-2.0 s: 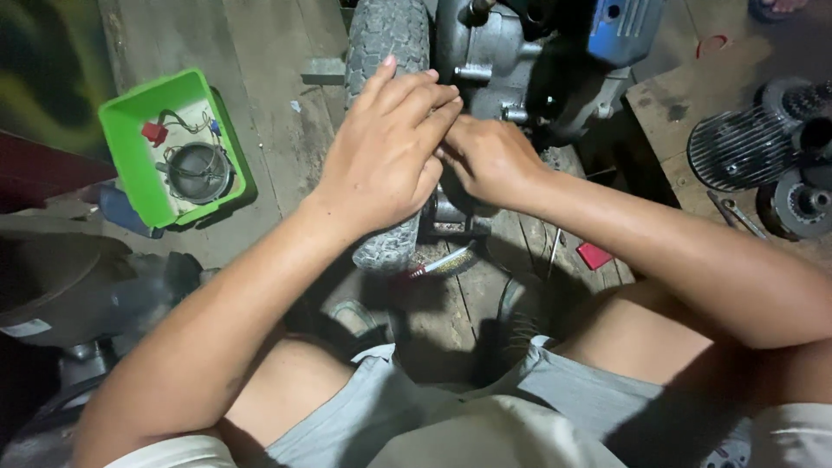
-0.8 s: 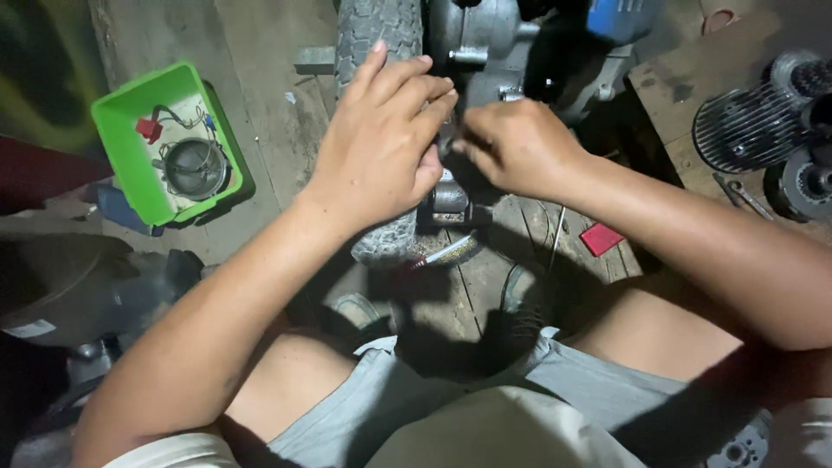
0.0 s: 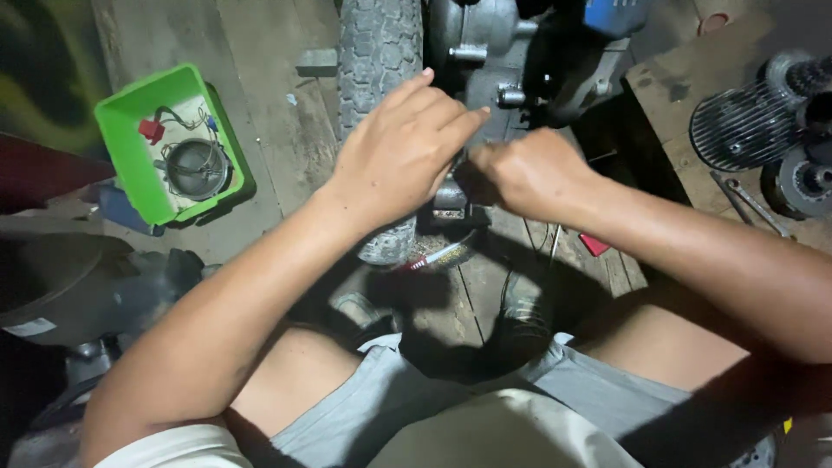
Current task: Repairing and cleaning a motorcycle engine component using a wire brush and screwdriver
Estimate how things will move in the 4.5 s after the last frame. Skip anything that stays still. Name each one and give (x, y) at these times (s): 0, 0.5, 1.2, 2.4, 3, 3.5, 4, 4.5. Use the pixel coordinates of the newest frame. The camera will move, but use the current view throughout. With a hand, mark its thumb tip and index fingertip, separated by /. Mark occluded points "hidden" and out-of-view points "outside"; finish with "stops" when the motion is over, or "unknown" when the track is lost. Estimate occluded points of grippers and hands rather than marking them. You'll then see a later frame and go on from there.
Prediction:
small metal screwdriver: (462, 159) (477, 163) (498, 169) (493, 191) (471, 198) (471, 189) (478, 192) (480, 197)
left hand: (455, 142)/(480, 105) (456, 151)/(458, 144) (455, 149)/(468, 129) (456, 143)/(475, 106) stops
right hand: (500, 171)/(496, 163) (524, 159)/(518, 147) (519, 173)/(525, 170) (510, 197)/(523, 199) (492, 201)/(500, 221) (493, 196)/(507, 212) (500, 197)/(515, 209) (500, 203)/(516, 213)

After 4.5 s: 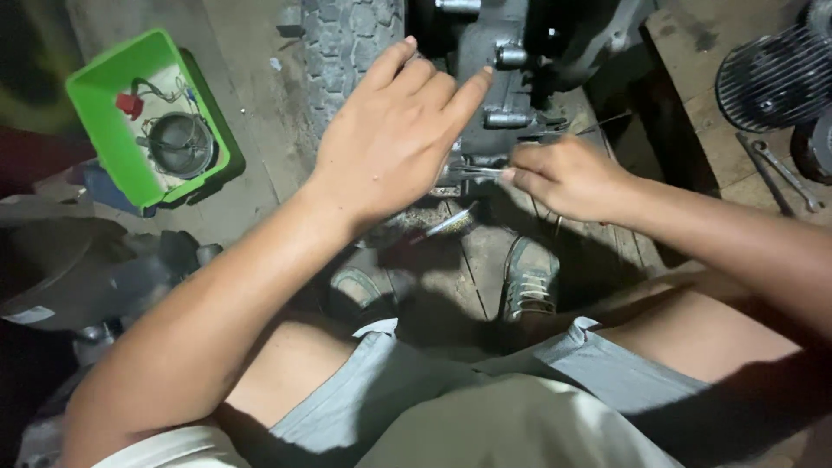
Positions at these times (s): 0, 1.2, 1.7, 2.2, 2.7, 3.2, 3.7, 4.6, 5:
right hand: (511, 178)/(529, 188) (502, 172)/(519, 187) (511, 166)/(509, 176) (510, 169)/(521, 184) (512, 167)/(522, 180) (517, 163)/(520, 163) (507, 170)/(511, 162) stops

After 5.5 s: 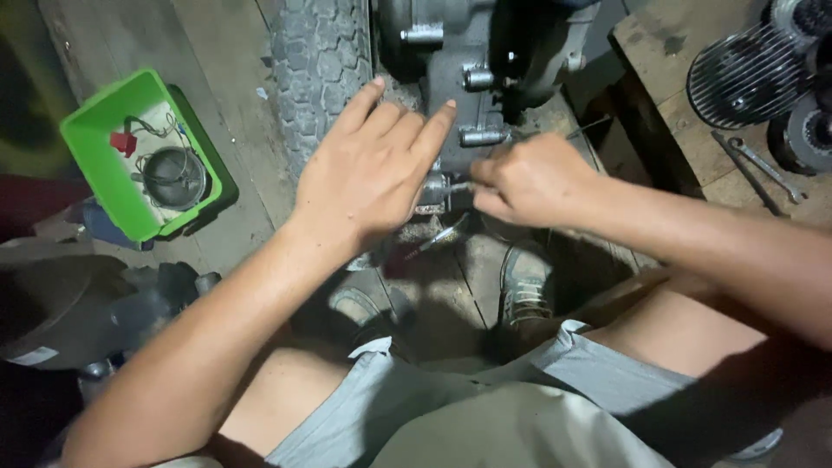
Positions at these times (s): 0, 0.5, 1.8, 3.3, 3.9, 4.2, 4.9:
small metal screwdriver: (463, 187) (464, 174) (464, 178) (471, 175) (475, 165) (476, 158) (475, 149)
left hand: (428, 149)/(443, 94) (427, 160)/(441, 99) (430, 160)/(444, 101) (431, 154)/(445, 101) (429, 144)/(445, 83) (428, 142)/(446, 69) (419, 133)/(440, 52)
right hand: (481, 182)/(490, 172) (487, 184)/(498, 173) (491, 178)/(504, 173) (490, 179)/(506, 176) (493, 165)/(509, 162) (494, 161)/(511, 158) (493, 151)/(511, 146)

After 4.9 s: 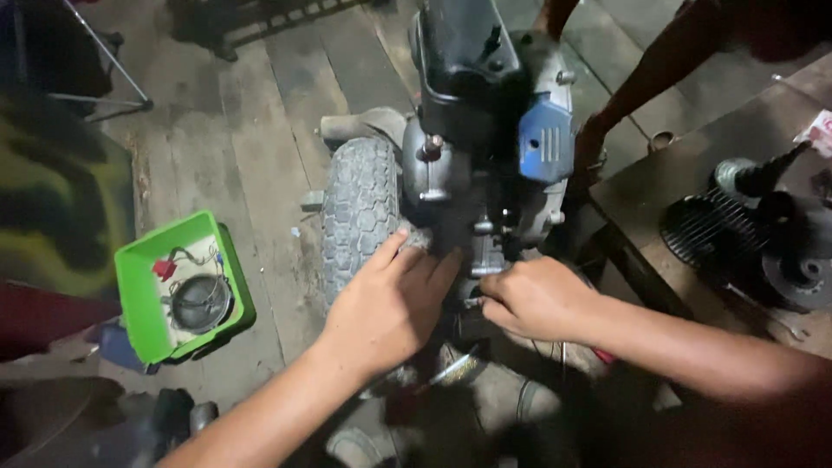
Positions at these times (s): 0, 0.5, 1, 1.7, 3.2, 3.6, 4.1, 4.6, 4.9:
small metal screwdriver: (476, 302) (469, 305) (460, 307) (468, 298) hidden hidden hidden hidden hidden
right hand: (491, 304)/(505, 301) (487, 304)/(498, 302) (476, 309)/(489, 310) (490, 306)/(490, 297) (454, 306)/(437, 292) (452, 295)/(452, 273) (446, 286)/(438, 274) stops

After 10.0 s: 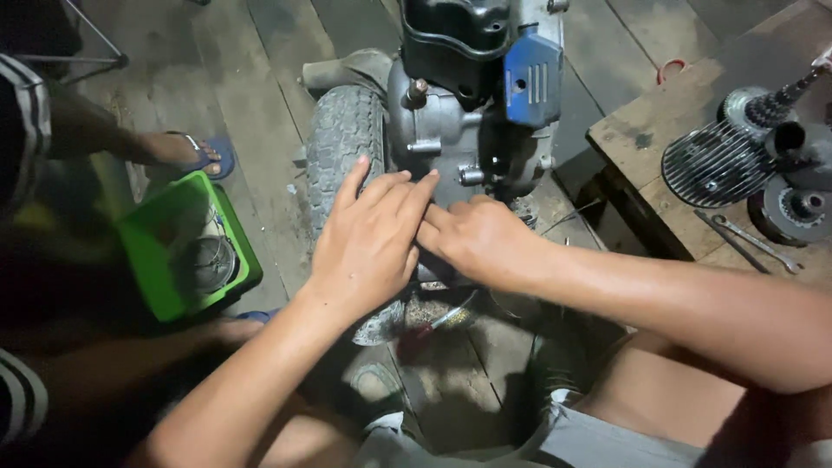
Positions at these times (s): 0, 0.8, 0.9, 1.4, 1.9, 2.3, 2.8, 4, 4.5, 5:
left hand: (409, 232)/(429, 172) (412, 239)/(434, 168) (413, 236)/(434, 170) (415, 230)/(436, 171) (416, 227)/(434, 169) (415, 235)/(439, 163) (414, 232)/(436, 159) (422, 222)/(437, 161) (424, 221)/(435, 161) (429, 218)/(440, 163)
right hand: (440, 233)/(424, 213) (450, 239)/(439, 216) (450, 236)/(443, 218) (459, 229)/(439, 198) (462, 227)/(442, 195) (456, 230)/(439, 212) (451, 234)/(445, 225) (442, 233)/(438, 222) (445, 233)/(435, 218) (449, 230)/(444, 217)

